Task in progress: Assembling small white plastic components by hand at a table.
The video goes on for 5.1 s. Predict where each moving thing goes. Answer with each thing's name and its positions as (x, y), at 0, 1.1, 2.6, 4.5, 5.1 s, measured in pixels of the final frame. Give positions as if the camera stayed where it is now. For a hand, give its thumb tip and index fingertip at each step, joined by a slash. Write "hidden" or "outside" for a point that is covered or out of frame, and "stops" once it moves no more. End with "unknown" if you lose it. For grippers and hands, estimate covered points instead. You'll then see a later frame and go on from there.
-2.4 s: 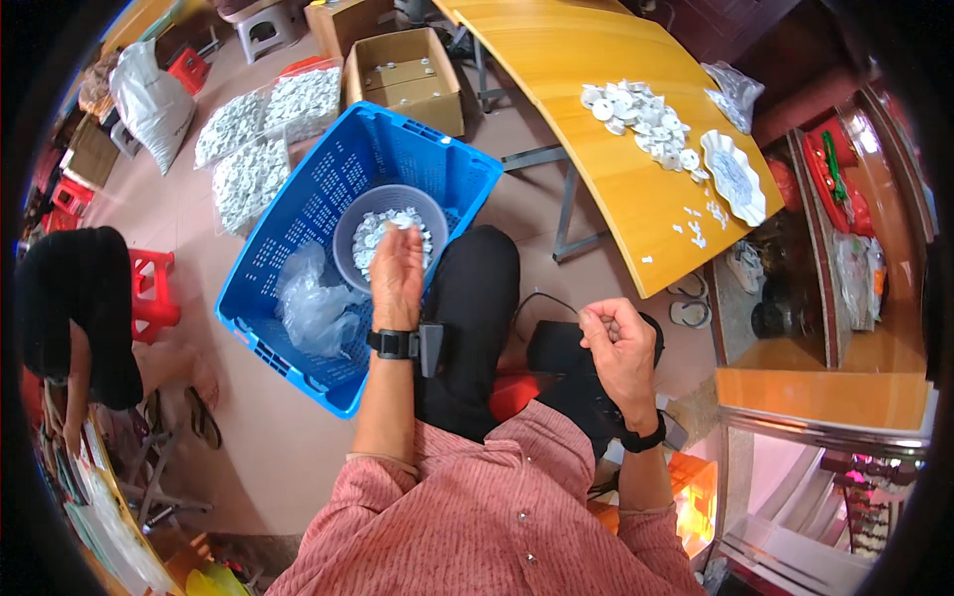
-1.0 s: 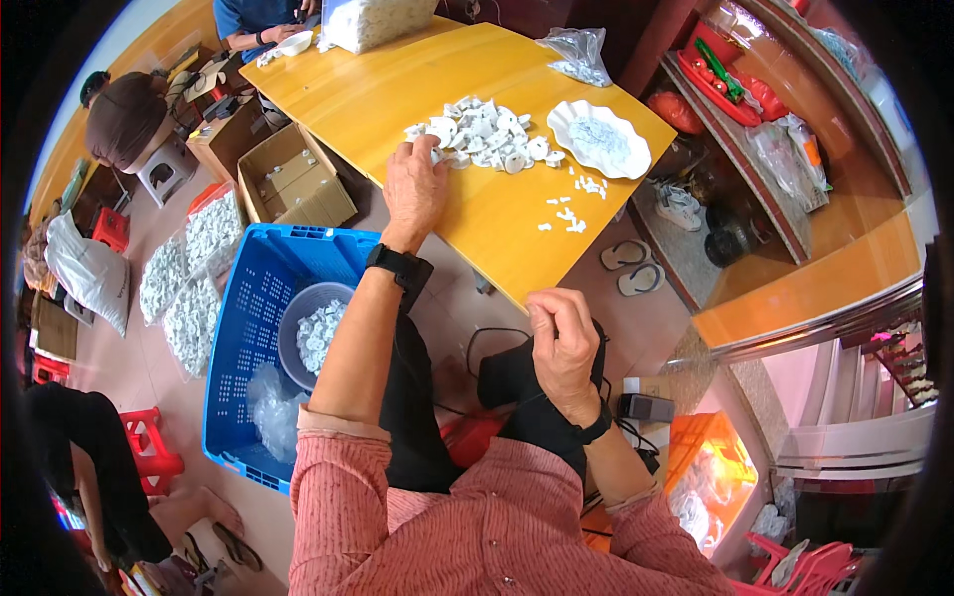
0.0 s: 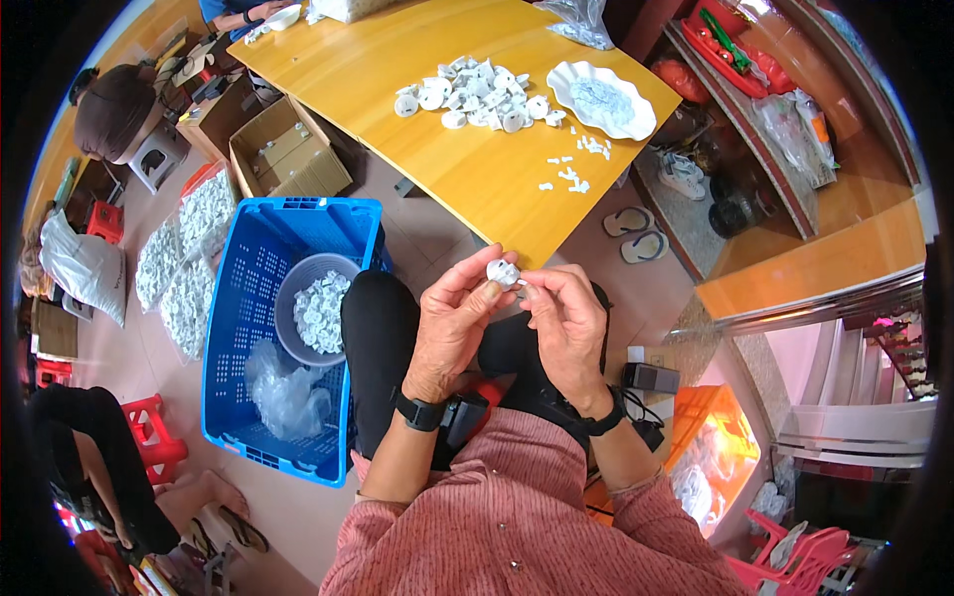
white round plastic disc: (502, 273) (503, 287) (504, 297) (493, 288) (494, 290)
left hand: (493, 285)/(496, 247) (491, 289)/(503, 265) (496, 308)/(501, 277) (488, 301)/(488, 274) (489, 302)/(490, 276)
right hand: (531, 289)/(529, 278) (522, 286)/(523, 272) (524, 294)/(527, 276) (511, 297)/(516, 277) (508, 296)/(515, 282)

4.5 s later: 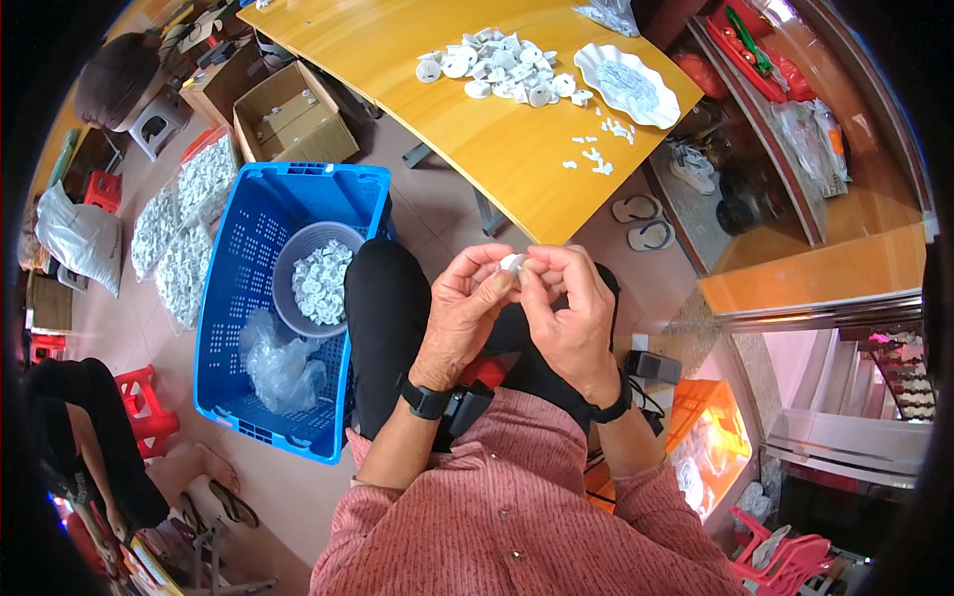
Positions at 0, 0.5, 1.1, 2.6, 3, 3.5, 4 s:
left hand: (504, 277)/(506, 249) (505, 278)/(507, 252) (490, 267)/(498, 246) (344, 212)/(347, 205) (472, 113)/(465, 96) (493, 119)/(497, 113) (509, 173)/(513, 153)
right hand: (529, 274)/(537, 254) (526, 273)/(535, 259) (522, 281)/(532, 267) (516, 296)/(524, 288) (542, 287)/(551, 279) (570, 254)/(572, 246) (568, 191)/(573, 167)

